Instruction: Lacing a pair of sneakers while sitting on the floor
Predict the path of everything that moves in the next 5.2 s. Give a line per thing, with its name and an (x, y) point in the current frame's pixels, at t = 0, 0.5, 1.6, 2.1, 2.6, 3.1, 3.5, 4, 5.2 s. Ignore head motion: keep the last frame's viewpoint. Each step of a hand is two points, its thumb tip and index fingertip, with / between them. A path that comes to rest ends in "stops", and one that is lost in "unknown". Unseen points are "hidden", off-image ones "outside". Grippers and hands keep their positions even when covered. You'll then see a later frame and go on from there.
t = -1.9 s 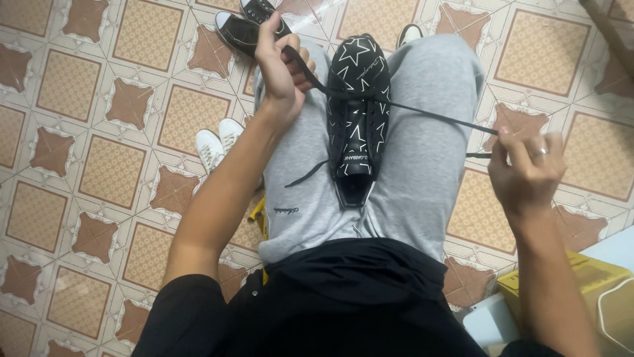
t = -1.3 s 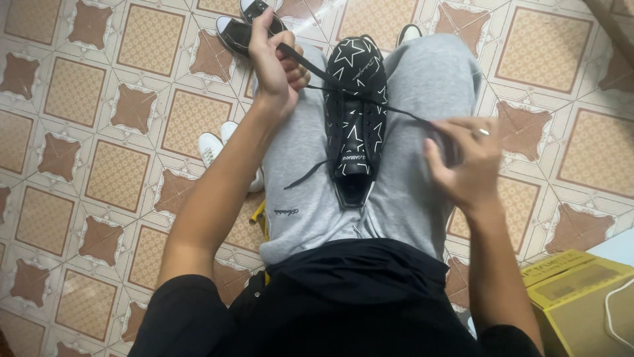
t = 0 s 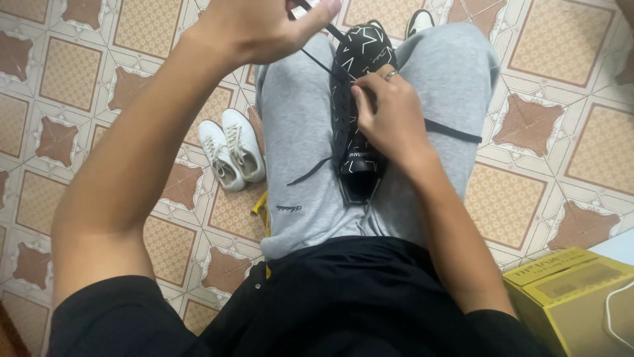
black flat shoelace: (347, 79) (345, 81) (372, 96) (375, 98) (372, 102) (354, 106) (366, 102) (376, 99) (384, 95)
left hand: (336, 8)/(309, 9) (290, 58)/(270, 43) (328, 88)/(329, 60) (332, 90)/(332, 62) (318, 93)/(317, 69) (302, 99)/(298, 81) (308, 94)/(313, 77) (316, 89)/(326, 76) (324, 81)/(321, 75)
right hand: (355, 89)/(355, 88) (361, 96)/(366, 98) (424, 128)/(433, 136) (428, 132)/(436, 140) (425, 135)/(433, 145) (421, 139)/(429, 149) (446, 142)/(452, 149) (471, 135)/(471, 141) (537, 131)/(529, 143)

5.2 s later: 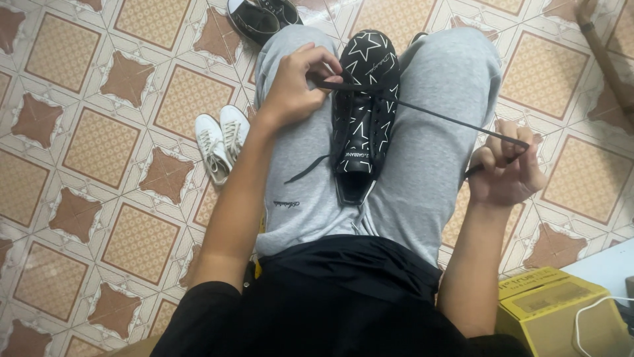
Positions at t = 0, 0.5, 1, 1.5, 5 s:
black flat shoelace: (396, 101) (402, 105) (415, 111) (431, 119) (419, 198)
left hand: (341, 81)/(340, 76) (327, 85)/(339, 75) (331, 83)/(339, 76) (336, 85)/(337, 83) (377, 187)/(379, 187)
right hand: (533, 146)/(523, 157) (561, 162)/(550, 173) (584, 178)/(576, 183) (612, 191)/(602, 198) outside

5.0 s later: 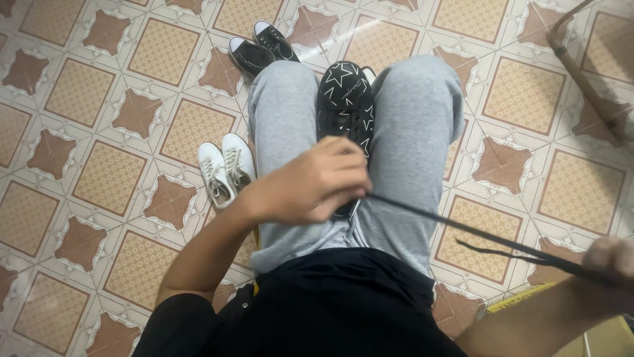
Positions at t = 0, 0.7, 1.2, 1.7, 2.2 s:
black flat shoelace: (406, 207) (226, 226) (257, 196) (297, 206) (331, 198)
left hand: (360, 194)/(363, 194) outside (150, 188)/(164, 204) (294, 206)/(293, 180) (335, 204)/(323, 213)
right hand: outside (501, 237)/(489, 246) (417, 198)/(414, 215) (368, 217)/(364, 225) (344, 210)/(351, 191)

